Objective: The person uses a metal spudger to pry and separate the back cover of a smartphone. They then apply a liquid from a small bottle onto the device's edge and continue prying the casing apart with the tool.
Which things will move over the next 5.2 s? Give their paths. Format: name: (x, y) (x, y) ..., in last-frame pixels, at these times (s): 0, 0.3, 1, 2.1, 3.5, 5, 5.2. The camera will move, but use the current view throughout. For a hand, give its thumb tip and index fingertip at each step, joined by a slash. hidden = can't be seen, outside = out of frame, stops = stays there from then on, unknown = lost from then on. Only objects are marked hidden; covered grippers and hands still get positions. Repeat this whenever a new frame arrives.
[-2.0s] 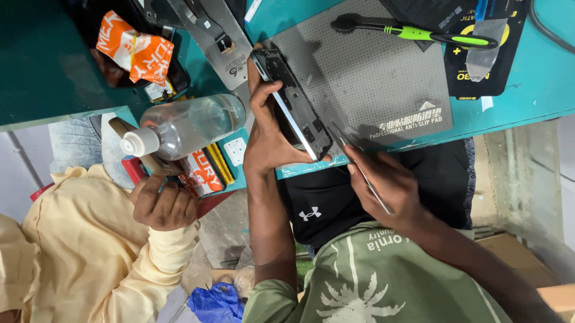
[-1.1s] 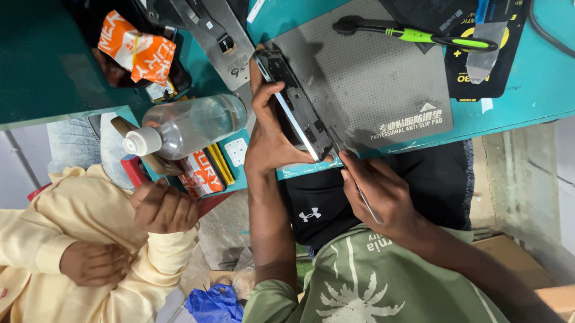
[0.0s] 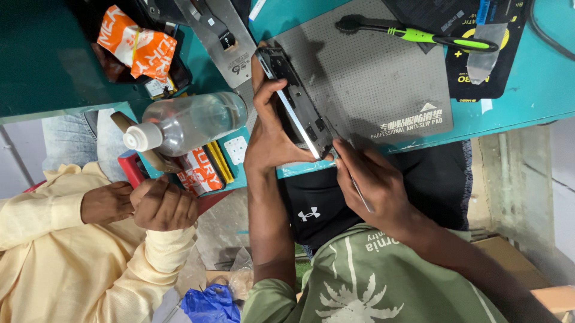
metal tweezers (prying tool): (351, 177) (341, 163) (347, 174) (334, 153) (361, 201) (354, 209) (353, 219)
left hand: (333, 159)/(279, 81) (333, 151)/(280, 81) (336, 161)/(279, 81) (332, 145)/(279, 82) (336, 161)/(280, 86) (336, 157)/(281, 80) (333, 161)/(274, 79)
right hand: (340, 161)/(339, 137) (335, 147)/(333, 124) (342, 156)/(340, 136) (329, 140)/(325, 113) (354, 174)/(346, 146) (354, 177)/(354, 152) (352, 177)/(346, 161)

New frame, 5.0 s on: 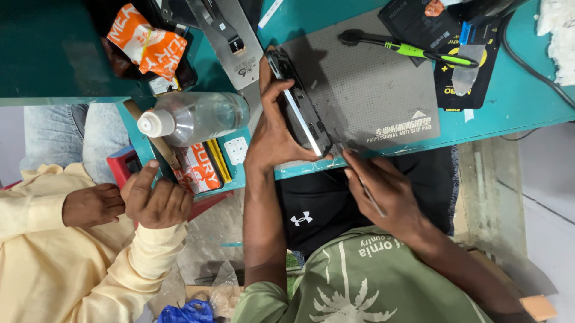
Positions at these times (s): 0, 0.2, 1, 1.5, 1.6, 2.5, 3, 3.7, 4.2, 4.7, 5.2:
opened smartphone frame: (299, 102) (296, 104) (269, 151) (281, 159) (291, 164) (286, 155) (288, 140) (295, 170) (275, 185) (282, 183) (299, 176)
metal tweezers (prying tool): (360, 181) (364, 183) (296, 123) stops
green and black toothbrush: (409, 50) (409, 50) (463, 50) (420, 107) (412, 114) (401, 38) (409, 158) (436, 93) (430, 181) (422, 145) (441, 81)
left hand: (329, 158)/(286, 82) (327, 160)/(279, 81) (280, 231)/(233, 121) (288, 232)/(253, 127) (300, 230)/(265, 133) (298, 238)/(261, 131) (313, 220)/(258, 110) (329, 244)/(260, 156) (321, 251)/(241, 170) (280, 212)/(247, 128) (329, 250)/(265, 166)
right hand: (347, 173)/(349, 149) (346, 172)/(344, 153) (377, 45)/(381, 21) (376, 130)/(363, 113) (370, 130)/(349, 118) (365, 66)/(324, 78) (356, 195)/(339, 200) (379, 107)/(371, 113) (371, 211)/(379, 213) (362, 172)/(369, 179) (378, 92)/(367, 99)

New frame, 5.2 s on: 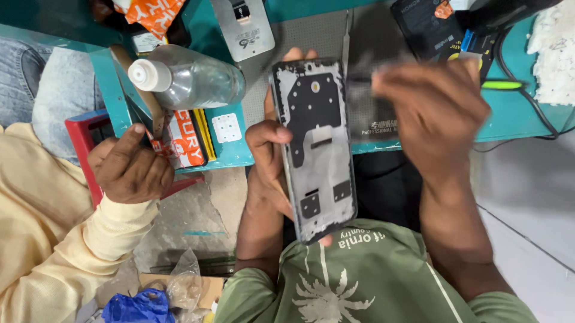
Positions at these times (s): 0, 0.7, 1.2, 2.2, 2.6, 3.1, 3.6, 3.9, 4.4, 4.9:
opened smartphone frame: (314, 149) (301, 106) (300, 99) (305, 123) (307, 127) (314, 157) (318, 118) (317, 112) (316, 104) (323, 107)
metal tweezers (prying tool): (346, 52) (345, 71) (422, 89) (386, 54) (399, 58) (410, 78) (402, 34) (407, 31) (417, 28) (376, 19)
green and black toothbrush: (436, 85) (432, 20) stops
left hand: (332, 227)/(289, 132) (328, 159)/(289, 85) (330, 156)/(288, 78) (323, 176)/(298, 106) (323, 182)/(298, 108) (326, 205)/(306, 133) (330, 172)/(311, 93) (332, 168)/(310, 86) (332, 159)/(311, 77) (339, 161)/(313, 83)
right hand: (389, 83)/(382, 87) (365, 74)/(342, 69) (389, 107)/(397, 91) (346, 82)/(372, 56) (353, 96)/(383, 53) (356, 128)/(397, 86) (374, 79)/(414, 36) (408, 38)/(399, 48) (403, 60)/(397, 49) (338, 49)/(358, 25)

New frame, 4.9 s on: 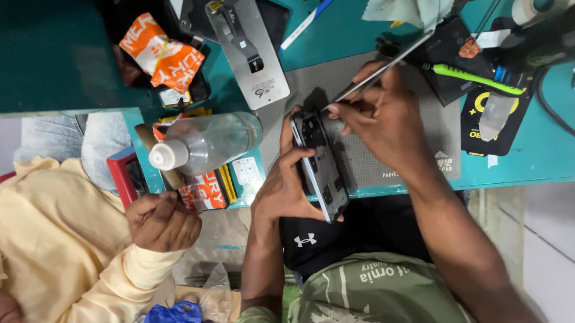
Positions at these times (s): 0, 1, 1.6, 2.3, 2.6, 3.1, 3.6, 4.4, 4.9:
metal tweezers (prying tool): (377, 72) (339, 86) (335, 86) (344, 77) (342, 76) (342, 76) (349, 81) stops
right hand: (336, 104)/(358, 77) (317, 118)/(330, 94) (320, 125)/(328, 102) (321, 109)/(332, 88) (322, 111)/(333, 89) (319, 112)/(329, 92) (321, 112)/(330, 99) stops

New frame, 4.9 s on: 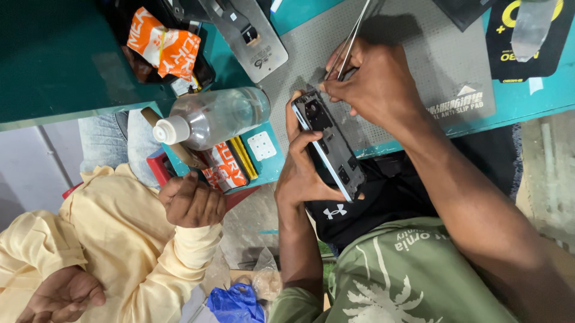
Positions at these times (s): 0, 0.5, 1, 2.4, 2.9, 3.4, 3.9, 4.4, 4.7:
opened smartphone frame: (328, 145) (327, 146) (328, 147) (331, 143) (328, 147) (324, 142) (324, 137) stops
metal tweezers (prying tool): (349, 43) (347, 45) (343, 46) (343, 39) (357, 75) (387, 139) (359, 135) (356, 144) (354, 143)
left hand: (360, 196)/(313, 132) (361, 196)/(312, 132) (361, 195)/(314, 132) (360, 194)/(320, 126) (358, 194)/(316, 128) (357, 192)/(313, 124) (356, 189)/(313, 121) (355, 185)/(313, 117) (355, 184)/(314, 116)
right hand: (326, 83)/(335, 66) (323, 85)/(334, 68) (327, 86)/(333, 67) (331, 83)/(332, 78) (326, 105)/(329, 93) (349, 141)/(349, 104) (342, 128)/(344, 107) (341, 134)/(341, 112) (341, 134)/(339, 112)

